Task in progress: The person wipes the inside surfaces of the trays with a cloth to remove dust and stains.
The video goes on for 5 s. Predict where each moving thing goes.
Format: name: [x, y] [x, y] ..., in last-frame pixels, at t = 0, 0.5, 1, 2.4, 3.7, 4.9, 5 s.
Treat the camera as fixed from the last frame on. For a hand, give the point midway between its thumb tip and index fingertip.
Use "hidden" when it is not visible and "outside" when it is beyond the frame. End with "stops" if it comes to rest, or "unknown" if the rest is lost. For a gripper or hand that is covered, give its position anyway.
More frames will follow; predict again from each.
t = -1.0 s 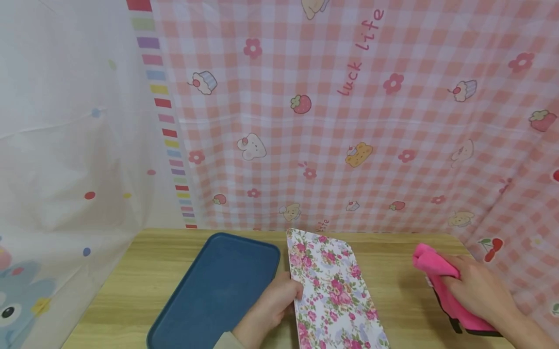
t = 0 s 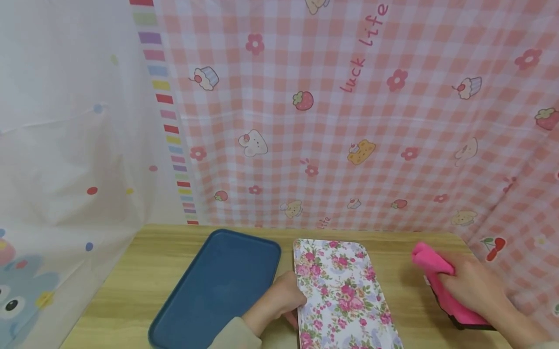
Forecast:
pink cleaning cloth: [448, 284] [445, 288] [442, 287] [438, 291] [442, 290] [445, 275] [444, 275]
left hand: [298, 293] [295, 296] [288, 282] [207, 258] [193, 275] unknown
right hand: [429, 258] [425, 261] [425, 262] [421, 264] [425, 264] [426, 248] [424, 247]

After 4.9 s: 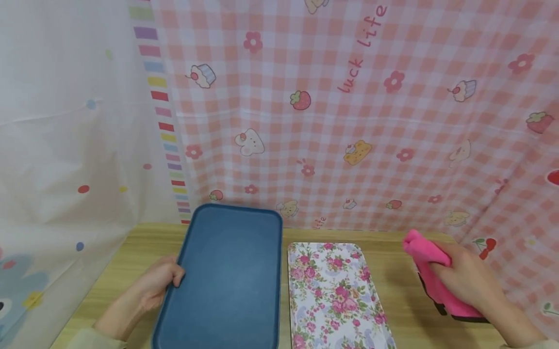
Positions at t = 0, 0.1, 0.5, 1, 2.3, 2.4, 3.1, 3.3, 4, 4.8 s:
blue plastic tray: hidden hidden [250, 271] [272, 268] [309, 268] stops
pink cleaning cloth: [438, 275] [437, 275] [426, 269] [414, 261] [360, 234] [359, 234] [353, 232] [350, 230] [339, 224] [311, 220]
right hand: [420, 248] [418, 248] [409, 244] [397, 238] [348, 218] [347, 218] [346, 223] [342, 219] [330, 212] [304, 206]

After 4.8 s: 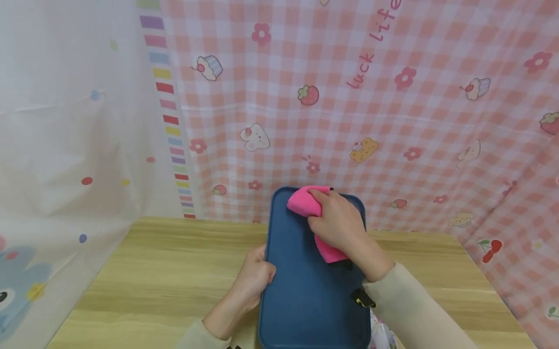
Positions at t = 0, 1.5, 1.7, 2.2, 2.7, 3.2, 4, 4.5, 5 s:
blue plastic tray: [316, 266] [318, 266] [316, 266] [314, 264] [313, 262] [309, 260] stops
pink cleaning cloth: [315, 218] [309, 236] [317, 234] [339, 233] [349, 234] [343, 242] [312, 244] [295, 245] [288, 248]
left hand: [277, 266] [278, 265] [278, 263] [276, 261] [275, 260] [272, 257] [270, 257] [269, 260] [264, 258]
right hand: [309, 203] [298, 230] [306, 230] [328, 227] [339, 224] [335, 230] [304, 234] [290, 238] [282, 244]

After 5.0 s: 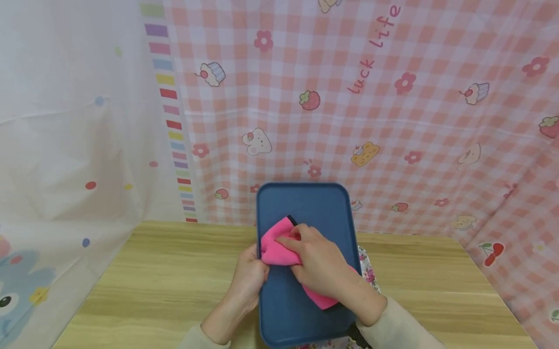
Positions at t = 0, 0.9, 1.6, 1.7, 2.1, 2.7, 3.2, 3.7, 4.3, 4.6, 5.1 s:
blue plastic tray: [308, 261] [309, 263] [306, 260] [305, 259] [303, 258] [302, 257] [301, 256] [302, 257] [300, 255] stops
pink cleaning cloth: [290, 251] [327, 263] [342, 263] [342, 264] [328, 271] [299, 277] [290, 285] [299, 289] [324, 281] [332, 278] [338, 287]
right hand: [284, 247] [321, 256] [334, 252] [333, 254] [319, 263] [295, 269] [284, 277] [291, 284] [316, 275] [323, 272] [331, 279]

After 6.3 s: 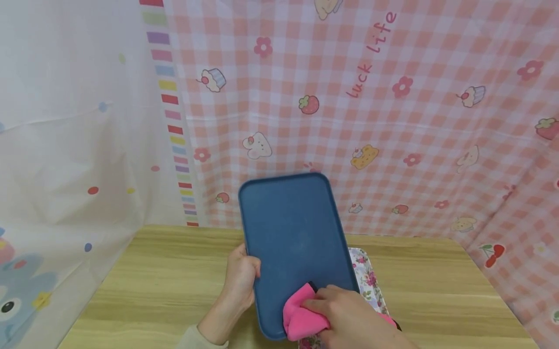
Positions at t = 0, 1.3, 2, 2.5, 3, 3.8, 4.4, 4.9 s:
blue plastic tray: [296, 254] [300, 254] [302, 255] [303, 256] [306, 258] [307, 260] [305, 260] [302, 259]
pink cleaning cloth: [314, 319] [297, 284] [294, 252] [286, 236] [285, 214] [302, 211] [308, 241] [310, 263]
right hand: [307, 314] [292, 276] [288, 244] [280, 228] [279, 208] [294, 206] [301, 235] [302, 257]

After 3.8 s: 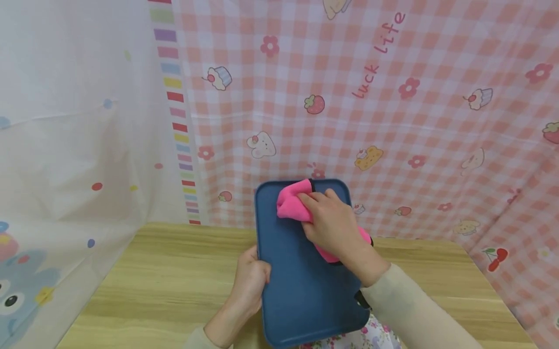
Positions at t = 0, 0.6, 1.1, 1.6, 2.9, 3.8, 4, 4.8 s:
pink cleaning cloth: [306, 211] [311, 241] [312, 263] [317, 291] [315, 239] [327, 210] [328, 216] [332, 256]
right hand: [297, 206] [304, 235] [305, 257] [309, 285] [308, 232] [320, 204] [320, 210] [325, 249]

